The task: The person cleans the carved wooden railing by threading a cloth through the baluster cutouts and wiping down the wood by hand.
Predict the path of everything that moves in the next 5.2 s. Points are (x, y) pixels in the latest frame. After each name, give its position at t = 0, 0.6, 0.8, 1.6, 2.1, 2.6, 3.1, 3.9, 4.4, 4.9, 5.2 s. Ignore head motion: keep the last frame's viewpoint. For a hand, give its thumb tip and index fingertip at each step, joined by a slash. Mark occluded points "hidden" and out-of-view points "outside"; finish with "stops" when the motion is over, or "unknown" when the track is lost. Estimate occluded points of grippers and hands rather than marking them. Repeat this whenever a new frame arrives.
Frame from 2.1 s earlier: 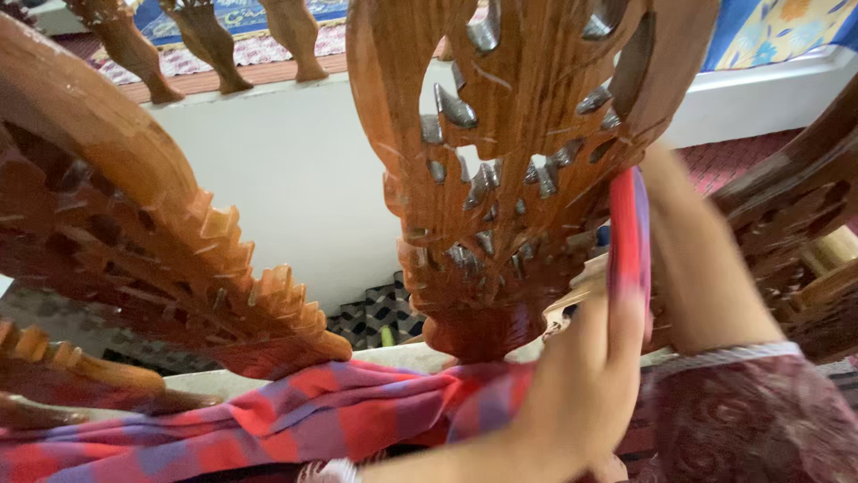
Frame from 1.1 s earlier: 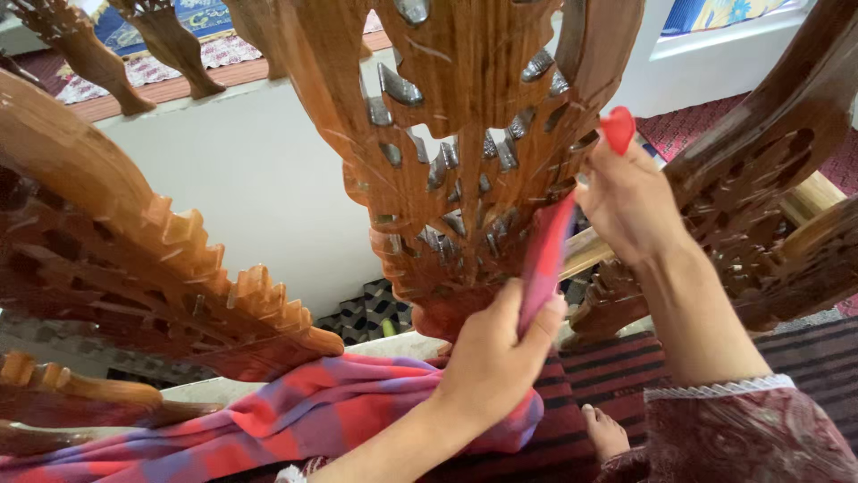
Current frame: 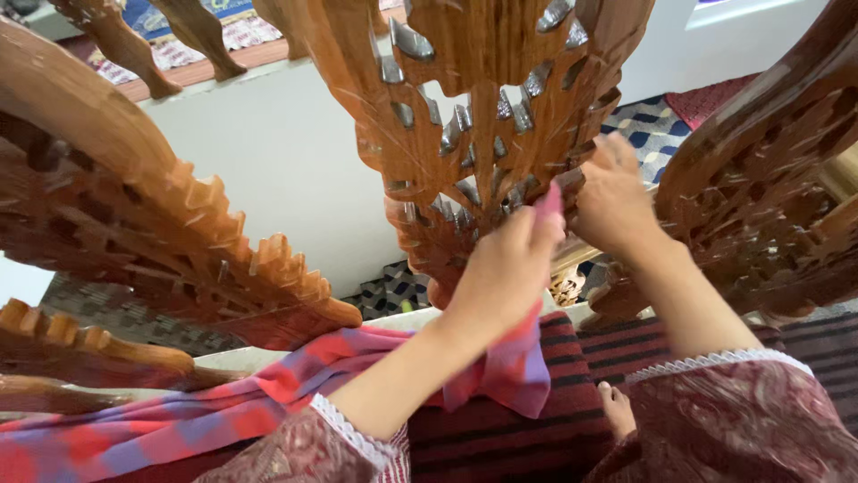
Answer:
red and purple checked cloth: (342, 362) (367, 380) (361, 381) (360, 366) (358, 374) (353, 363) (308, 387) (347, 344) (351, 344) (352, 363) (363, 371)
left hand: (558, 229)/(541, 243) (570, 299)/(549, 309) (537, 270)/(535, 280) (545, 240)/(567, 257) (581, 328)/(557, 332) (558, 255)/(547, 271) (487, 284)/(473, 291) (358, 84)/(383, 121) (375, 92)/(395, 135) (333, 159)/(363, 170) (359, 184)/(379, 180)
right hand: (565, 198)/(560, 158) (575, 219)/(576, 174) (559, 222)/(553, 199) (550, 222)/(546, 202) (565, 227)/(564, 193) (547, 228)/(543, 209) (582, 234)/(578, 212) (350, 186)/(332, 202) (345, 189)/(353, 206) (433, 317)/(438, 307) (416, 335)/(425, 333)

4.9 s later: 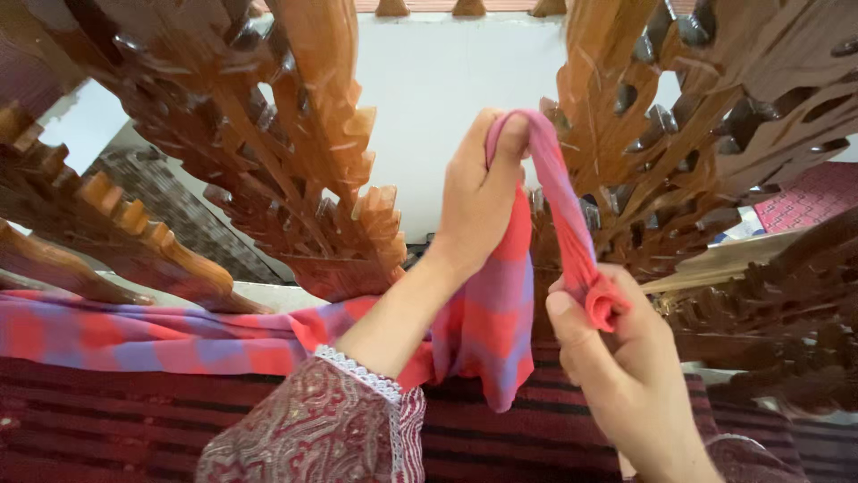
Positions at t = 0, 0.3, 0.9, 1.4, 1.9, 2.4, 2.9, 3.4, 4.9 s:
red and purple checked cloth: (463, 329) (474, 340) (458, 309) (467, 304) (467, 308) (461, 316) (446, 320) (462, 324) (463, 317)
left hand: (519, 120)/(531, 141) (523, 154)/(532, 157) (545, 115)/(551, 130) (563, 129)/(548, 154) (565, 118)/(568, 123) (552, 129)/(567, 116) (485, 168)/(487, 171) (525, 160)/(526, 172) (520, 154)/(512, 186)
right hand: (560, 307)/(561, 298) (547, 319)/(554, 321) (568, 253)/(564, 248) (565, 211)/(579, 226) (568, 211)/(574, 225) (568, 246)/(576, 269) (512, 287)/(534, 301) (516, 248)/(536, 264) (535, 285)/(536, 297)

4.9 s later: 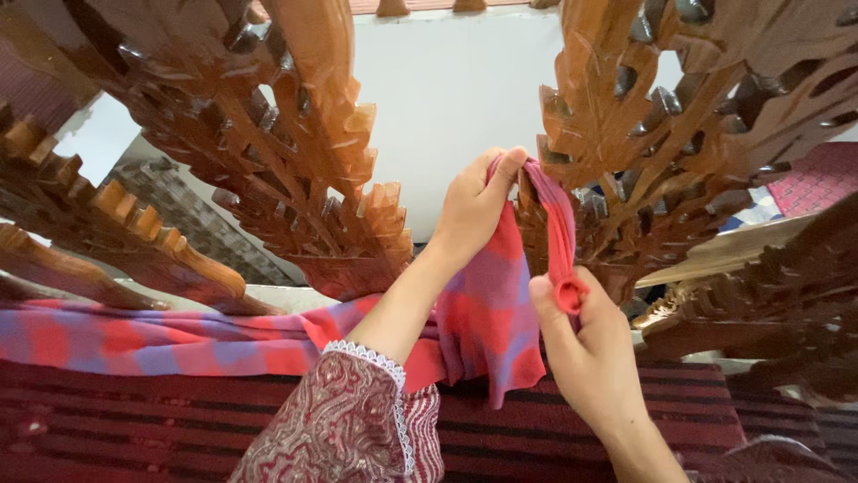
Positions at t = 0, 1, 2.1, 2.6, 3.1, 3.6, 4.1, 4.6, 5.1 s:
red and purple checked cloth: (469, 315) (360, 332) (393, 335) (365, 329) (421, 340) (356, 326) (364, 328) (356, 330) (352, 328)
left hand: (522, 147)/(515, 180) (496, 237)/(482, 254) (559, 302)/(554, 297) (522, 251)/(503, 263) (502, 230)/(506, 243) (523, 215)/(527, 230) (509, 203)/(504, 215) (503, 211)/(494, 214) (503, 193)/(490, 199)
right hand: (542, 280)/(543, 293) (539, 318)/(538, 320) (650, 285)/(683, 273) (529, 334)/(558, 342) (556, 265)/(535, 295) (556, 284)/(537, 274) (535, 251)/(514, 274) (525, 285)/(510, 316) (529, 283)/(510, 317)

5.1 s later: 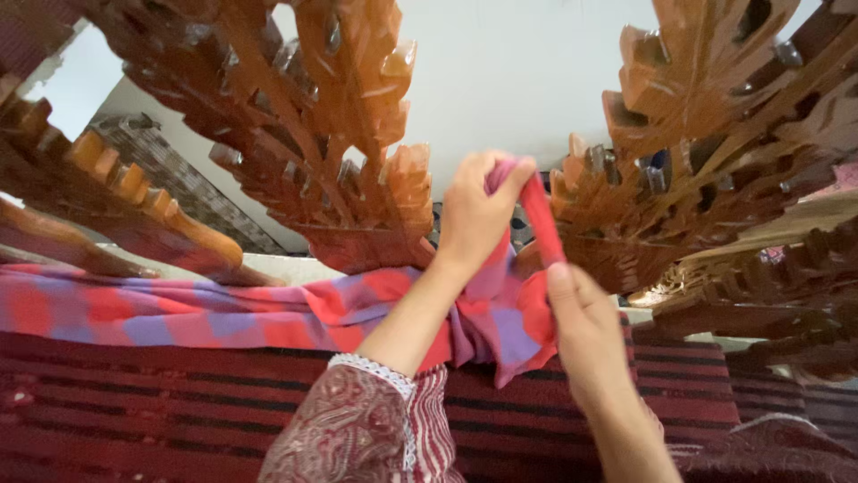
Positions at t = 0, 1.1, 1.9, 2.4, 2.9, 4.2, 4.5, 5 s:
red and purple checked cloth: (359, 306) (374, 314) (412, 305) (407, 305) (396, 307) (398, 303) (400, 303) (398, 310)
left hand: (530, 165)/(512, 172) (568, 220)/(541, 226) (581, 271)/(584, 269) (621, 275)/(592, 274) (580, 248)/(594, 221) (562, 239)/(573, 244) (559, 230)/(569, 234) (573, 245)/(582, 233)
right hand: (555, 264)/(532, 300) (660, 309)/(674, 305) (653, 249)/(648, 230) (676, 229)/(701, 221) (586, 225)/(629, 175) (568, 218)/(617, 189) (566, 198)/(617, 167) (576, 227)/(633, 171)

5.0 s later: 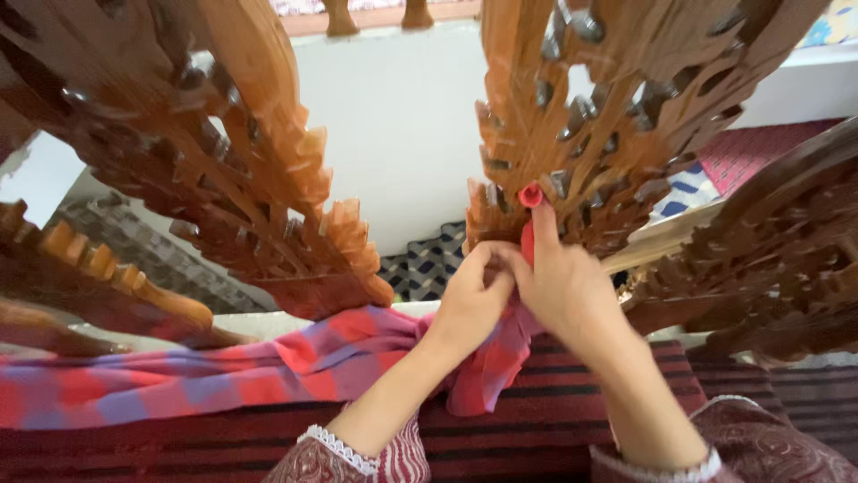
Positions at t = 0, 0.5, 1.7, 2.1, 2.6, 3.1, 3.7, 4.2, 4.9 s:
left hand: (511, 268)/(518, 256) (531, 276)/(543, 270) (549, 314)/(568, 311) (533, 304)/(552, 338) (499, 277)/(524, 297) (514, 303)/(533, 319) (499, 297)/(521, 308) (509, 305)/(530, 316) (581, 382)/(579, 374)
right hand: (509, 252)/(548, 199) (552, 312)/(561, 310) (548, 284)/(568, 251) (545, 320)/(544, 296) (506, 290)/(513, 251) (537, 298)/(529, 288) (506, 292)/(514, 261) (511, 292)/(524, 270) (642, 245)/(633, 257)

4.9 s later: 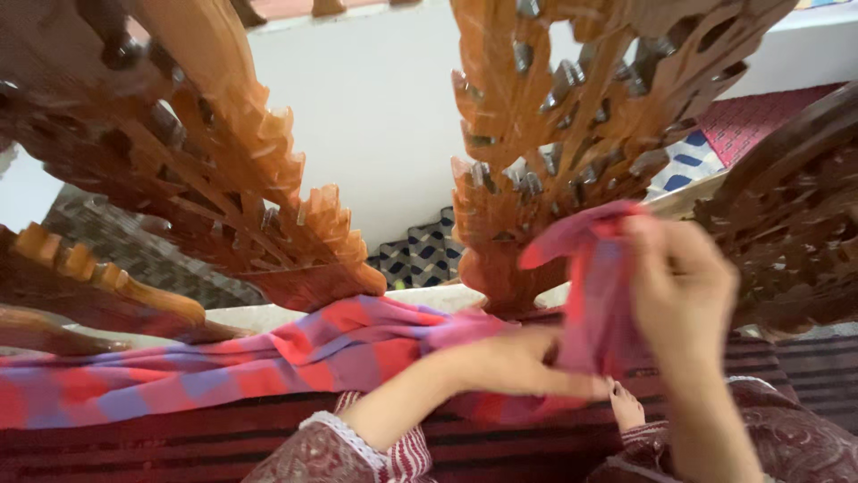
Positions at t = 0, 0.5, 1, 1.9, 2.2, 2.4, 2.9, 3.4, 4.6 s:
red and purple checked cloth: (375, 342) (507, 290) (285, 108) (410, 327) (402, 321) (398, 325) (393, 352) (395, 334) (573, 207)
left hand: (581, 369)/(580, 359) (517, 170)/(497, 154) unknown
right hand: (642, 227)/(634, 239) outside outside (579, 228)/(650, 189) (561, 242)/(604, 215) (573, 249)/(612, 223) (590, 283)/(591, 273) (547, 315)/(547, 310) outside

